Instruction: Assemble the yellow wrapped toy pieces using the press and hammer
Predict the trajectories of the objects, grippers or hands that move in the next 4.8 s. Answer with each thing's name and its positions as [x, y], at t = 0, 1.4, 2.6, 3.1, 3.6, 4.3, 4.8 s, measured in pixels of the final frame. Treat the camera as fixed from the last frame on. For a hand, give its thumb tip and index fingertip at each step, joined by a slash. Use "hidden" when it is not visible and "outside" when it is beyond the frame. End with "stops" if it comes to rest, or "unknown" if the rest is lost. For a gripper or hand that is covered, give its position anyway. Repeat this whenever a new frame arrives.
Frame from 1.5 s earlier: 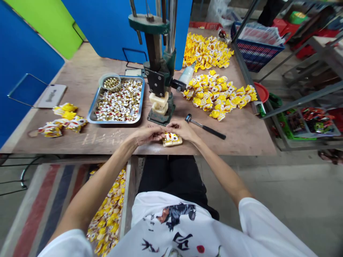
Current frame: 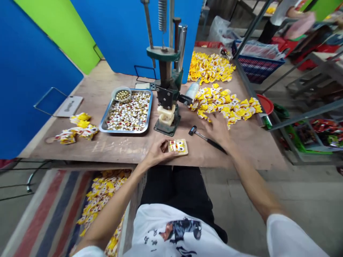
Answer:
press lever with white-wrapped handle: [192, 91] [192, 91] [195, 79] [192, 87] [190, 93] stops
yellow and white toy piece: [176, 146] [86, 137] stops
yellow and white toy piece: [204, 116] [181, 142] [162, 118] [164, 126] [165, 134] [176, 147] [175, 147]
left hand: [176, 153]/[172, 143] [174, 142]/[176, 142] [169, 124]/[152, 114] unknown
right hand: [200, 127]/[199, 121] [186, 145]/[185, 135] outside/[204, 39] unknown

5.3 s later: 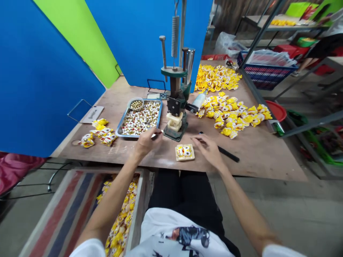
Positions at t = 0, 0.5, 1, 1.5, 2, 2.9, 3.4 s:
black-handled hammer: [220, 149] [220, 149] [220, 149] [213, 145] [206, 150] [219, 147] [219, 147]
yellow and white toy piece: [184, 151] [184, 153] [184, 152] [184, 151] [184, 152] [110, 149] [109, 135]
yellow and white toy piece: hidden hidden hidden hidden hidden [207, 129] [195, 138]
left hand: [161, 134]/[161, 133] [180, 147]/[178, 146] [180, 146]/[177, 147] [180, 147]/[178, 148] [181, 146]/[177, 147] [117, 148]/[107, 147] [149, 143]/[134, 135]
right hand: [194, 140]/[190, 139] [180, 146]/[181, 147] [179, 146]/[181, 146] [207, 144]/[210, 144] [200, 151]/[193, 141] [204, 132]/[207, 125] [198, 141]/[197, 132]

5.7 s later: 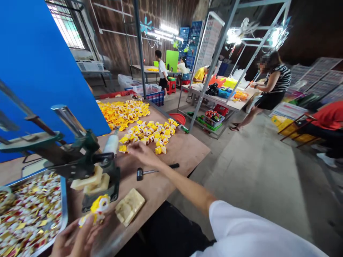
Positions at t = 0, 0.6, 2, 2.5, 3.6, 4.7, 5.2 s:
black-handled hammer: [154, 171] [154, 171] [154, 171] [154, 171] [154, 171] [145, 179] [145, 181]
yellow and white toy piece: [96, 209] [126, 211] [127, 209] [127, 209] [127, 207] stops
left hand: [95, 221]/[82, 221] [121, 213]/[116, 220] [25, 229]/[19, 235] [83, 213]/[84, 213] [111, 207]/[116, 213] [120, 206]/[117, 211] [122, 203]/[117, 211]
right hand: [123, 152]/[127, 149] [127, 211]/[127, 202] [152, 182]/[151, 181] [121, 197]/[117, 193] [121, 201]/[120, 205] [149, 181]/[141, 179] [150, 181]/[135, 180]

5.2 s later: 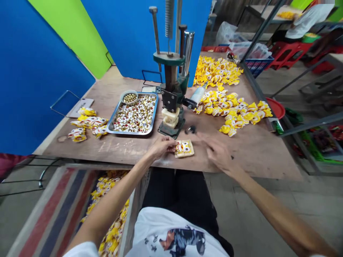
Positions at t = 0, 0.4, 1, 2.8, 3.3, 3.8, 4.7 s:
black-handled hammer: [208, 143] [215, 145] [216, 149] stops
press lever with white-wrapped handle: [198, 95] [198, 95] [198, 95] [197, 95] [184, 115] [197, 96] [197, 96]
yellow and white toy piece: [183, 148] [182, 146] [91, 146] hidden hidden hidden hidden
yellow and white toy piece: hidden hidden hidden [169, 123] [168, 124] [167, 125] [183, 147]
left hand: [180, 143]/[174, 144] [183, 155]/[178, 143] [100, 144]/[88, 143] [173, 129]/[162, 121] unknown
right hand: [206, 146]/[196, 135] [208, 144]/[203, 138] unknown

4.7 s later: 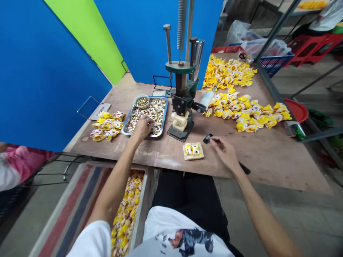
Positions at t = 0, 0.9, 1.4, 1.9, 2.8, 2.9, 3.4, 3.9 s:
black-handled hammer: [227, 153] [227, 153] [227, 153] [227, 148] [227, 141] [226, 143] [229, 153] [229, 153]
yellow and white toy piece: [192, 149] [192, 149] [193, 152] [193, 150] [193, 150] [193, 151] [148, 142] [96, 136]
yellow and white toy piece: hidden hidden hidden hidden hidden hidden [244, 124] [216, 136]
left hand: [156, 125]/[154, 126] [187, 143]/[181, 149] [189, 145]/[187, 147] [188, 146]/[185, 146] [191, 146]/[185, 147] [192, 149]/[186, 147] [150, 148]/[142, 141] [127, 134]/[111, 129]
right hand: [212, 142]/[209, 140] [186, 145]/[182, 143] [188, 146]/[188, 145] [200, 138]/[198, 137] [221, 147]/[216, 137] [222, 146]/[217, 138] [236, 126]/[241, 121] [218, 134]/[219, 130]

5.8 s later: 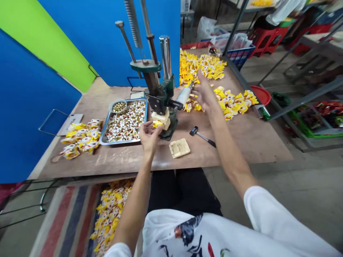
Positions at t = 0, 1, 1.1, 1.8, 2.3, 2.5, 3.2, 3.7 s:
black-handled hammer: [207, 140] [207, 140] [207, 140] [207, 140] [207, 140] [207, 140] [199, 159] [198, 147]
yellow and white toy piece: [158, 124] [179, 146] stops
left hand: [162, 125]/[152, 123] [140, 130]/[139, 132] [135, 128]/[134, 129] [173, 146]/[175, 144] [173, 142]/[171, 145] stops
right hand: [196, 55]/[191, 60] [195, 136]/[193, 130] [195, 136]/[193, 133] [173, 140]/[173, 140] [173, 142]/[174, 142] [171, 141]/[172, 142] [197, 148]/[198, 143] [201, 148]/[186, 139]

